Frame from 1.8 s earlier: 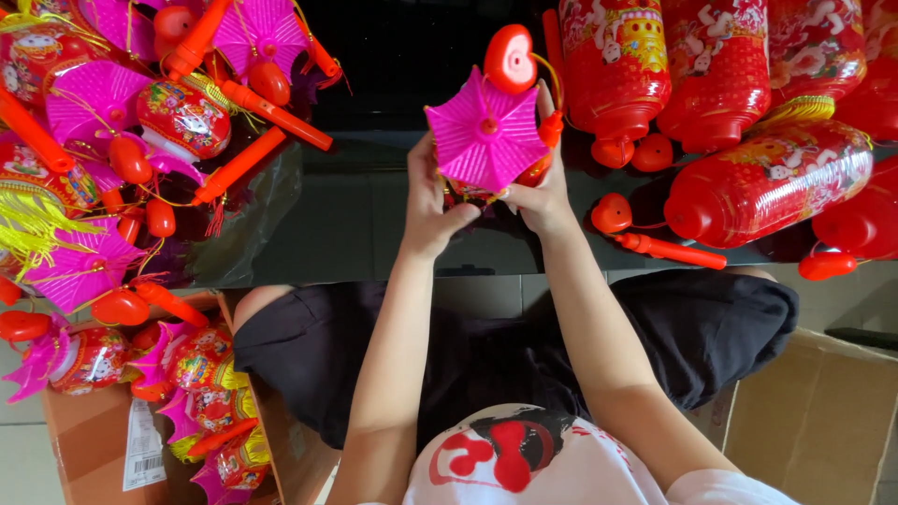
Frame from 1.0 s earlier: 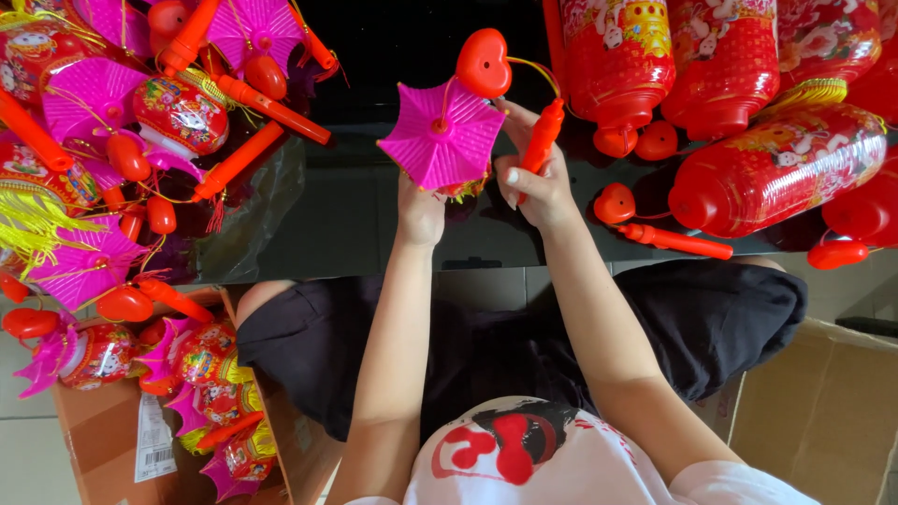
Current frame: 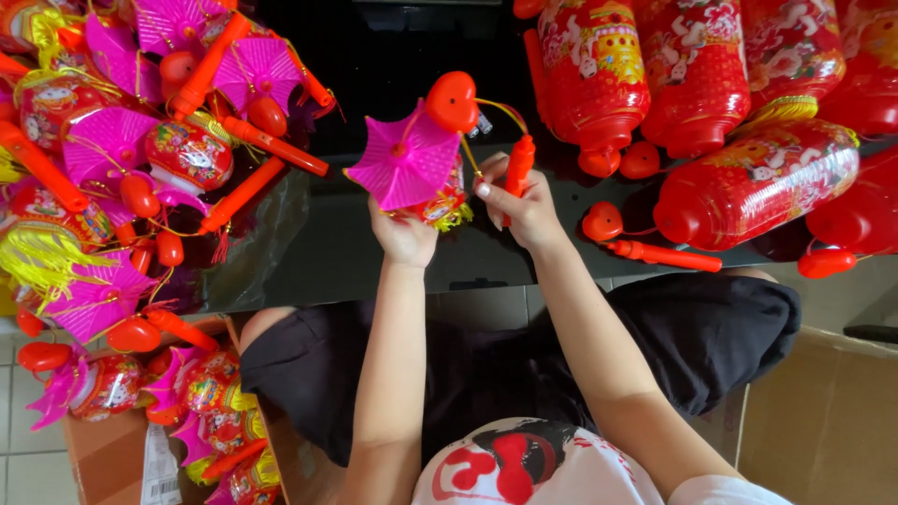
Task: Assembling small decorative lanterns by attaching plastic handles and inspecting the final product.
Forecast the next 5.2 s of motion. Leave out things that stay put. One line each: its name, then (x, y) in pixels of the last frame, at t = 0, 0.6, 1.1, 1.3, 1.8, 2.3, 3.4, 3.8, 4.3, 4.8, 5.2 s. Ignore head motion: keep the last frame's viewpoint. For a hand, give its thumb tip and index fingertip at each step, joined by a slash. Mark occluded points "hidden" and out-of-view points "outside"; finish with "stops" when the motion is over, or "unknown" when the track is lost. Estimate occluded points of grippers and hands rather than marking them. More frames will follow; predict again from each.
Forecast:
red lantern with pink roof and attached handle: (415, 168) (416, 164) (420, 169) (446, 167) (459, 108) (482, 80) (502, 64) (493, 65) (505, 62) (516, 62) (500, 70)
left hand: (376, 181)/(397, 168) (375, 169)/(412, 153) (378, 173)/(407, 157) (401, 170)/(437, 148) (383, 125)/(453, 86) (463, 186)/(465, 151) (449, 175)/(438, 136) (467, 168)/(473, 166) (463, 165)/(465, 154) (437, 189)/(428, 171) (478, 166)/(458, 173)
right hand: (480, 187)/(484, 182) (516, 165)/(486, 164) (512, 170)/(487, 167) (477, 209)/(484, 137) (469, 175)/(483, 93) (480, 162)/(503, 94) (488, 138)/(518, 84) (481, 136)/(511, 81) (498, 142)/(521, 88) (504, 141)/(527, 83) (492, 147)/(516, 84)

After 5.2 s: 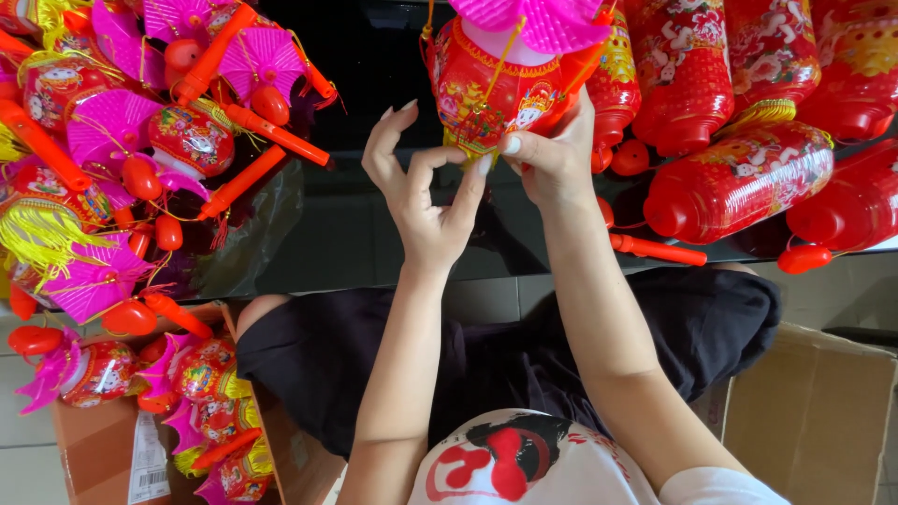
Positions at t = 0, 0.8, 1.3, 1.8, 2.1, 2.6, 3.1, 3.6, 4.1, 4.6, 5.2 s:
red lantern with pink roof and attached handle: (508, 65) (506, 67) (525, 61) (529, 56) (532, 61) (514, 84) (461, 128) (382, 120) (395, 125) (395, 134) (407, 145)
left hand: (484, 156)/(464, 162) (478, 166)/(476, 179) (451, 172)/(437, 133) (466, 151)/(464, 158) (435, 157)/(414, 117) (425, 123)/(422, 115) (469, 220)/(377, 98) (416, 160)/(361, 105) (414, 166)/(394, 123) (401, 177)/(392, 130) (403, 193)/(397, 142)
right hand: (499, 137)/(522, 79) (498, 142)/(520, 72) (525, 133)/(531, 65) (515, 139)/(519, 62) (514, 145)/(519, 62) (509, 164)/(512, 74) (474, 205)/(482, 123) (512, 133)/(478, 118) (497, 142)/(470, 143) (496, 149)/(479, 140) (458, 186)/(466, 179)

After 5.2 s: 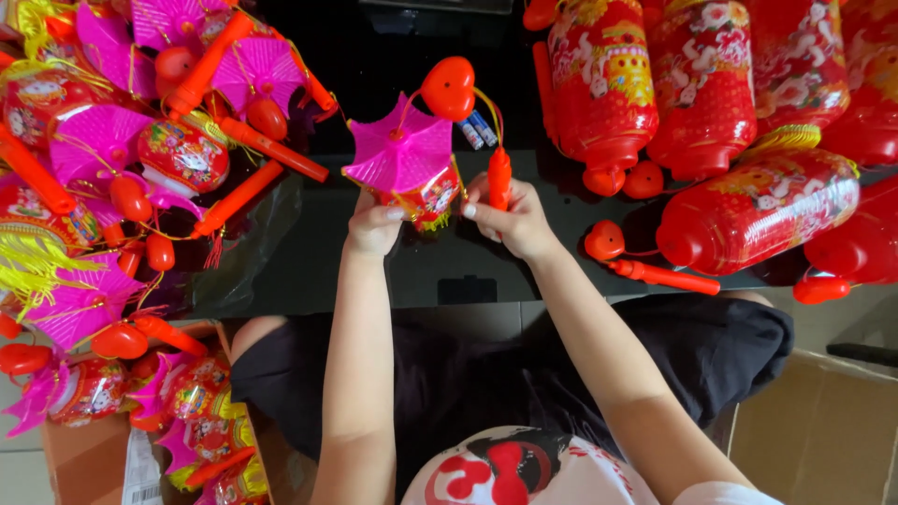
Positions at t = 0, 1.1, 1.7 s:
red lantern with pink roof and attached handle: (410, 166) (402, 191) (398, 182)
left hand: (405, 214)/(399, 161) (370, 223)/(387, 187) (369, 202)/(391, 176)
right hand: (463, 209)/(471, 202) (504, 184)/(478, 172) (511, 176)/(487, 180)

